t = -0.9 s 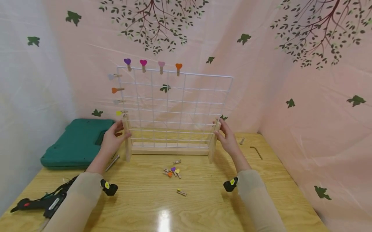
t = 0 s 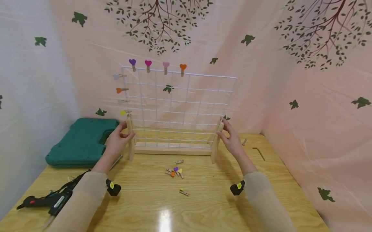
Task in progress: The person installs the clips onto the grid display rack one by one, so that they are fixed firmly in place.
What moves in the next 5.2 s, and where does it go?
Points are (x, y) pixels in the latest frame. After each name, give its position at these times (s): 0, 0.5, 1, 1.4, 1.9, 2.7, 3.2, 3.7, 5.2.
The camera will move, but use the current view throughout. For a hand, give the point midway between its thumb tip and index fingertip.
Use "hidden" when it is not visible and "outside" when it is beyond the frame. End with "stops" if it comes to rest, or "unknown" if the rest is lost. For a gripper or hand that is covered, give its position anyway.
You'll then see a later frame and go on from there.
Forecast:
lime-yellow heart clip: (184, 192) (184, 192) (184, 192) (183, 191) (185, 189) (203, 84) (200, 71) stops
right hand: (221, 125) (211, 144) (183, 184) (180, 190) (182, 186) (204, 79) (199, 65) (199, 67) (181, 170)

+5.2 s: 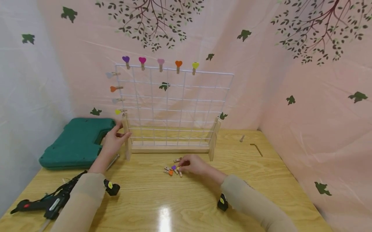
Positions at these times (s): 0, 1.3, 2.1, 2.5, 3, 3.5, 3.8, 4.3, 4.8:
yellow heart clip: (180, 171) (216, 68) (211, 70) stops
right hand: (179, 169) (217, 61) (212, 63) (200, 86) (176, 149) (173, 168) (174, 170) (175, 171) (179, 163)

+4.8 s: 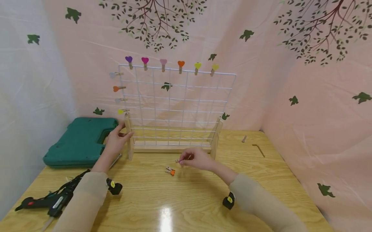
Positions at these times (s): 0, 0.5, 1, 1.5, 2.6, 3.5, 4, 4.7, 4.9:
purple heart clip: (181, 163) (205, 128) (227, 82) (232, 67) (229, 71) stops
yellow heart clip: (169, 168) (169, 168) (169, 168) (169, 168) (169, 168) (169, 168) (171, 170) (179, 165) (186, 152)
right hand: (180, 162) (204, 126) (229, 77) (234, 61) (221, 82) (174, 164) (170, 173) (179, 163) (187, 151)

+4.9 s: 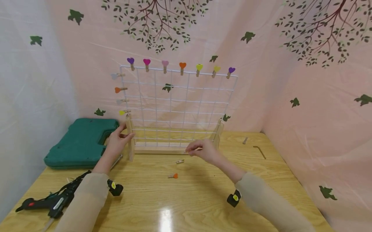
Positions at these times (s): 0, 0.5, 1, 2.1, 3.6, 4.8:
yellow heart clip: (187, 153) (227, 108) (243, 88) (239, 87) stops
orange heart clip: (174, 176) (174, 176) (174, 176) (174, 176) (176, 170) (238, 102)
right hand: (188, 152) (230, 109) (247, 89) (217, 108) (178, 170) (243, 101)

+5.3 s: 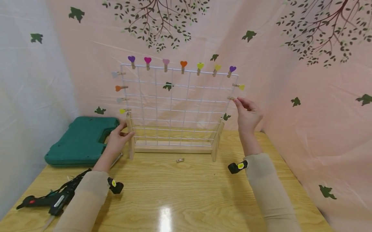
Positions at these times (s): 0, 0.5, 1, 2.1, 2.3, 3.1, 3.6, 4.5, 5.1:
yellow heart clip: (180, 160) (180, 160) (180, 160) (182, 163) (182, 164) (201, 153) (220, 136) (234, 114) (229, 111)
right hand: (238, 98) (240, 98) (200, 133) (182, 163) (182, 164) (199, 154) (222, 137) (239, 114) (233, 111)

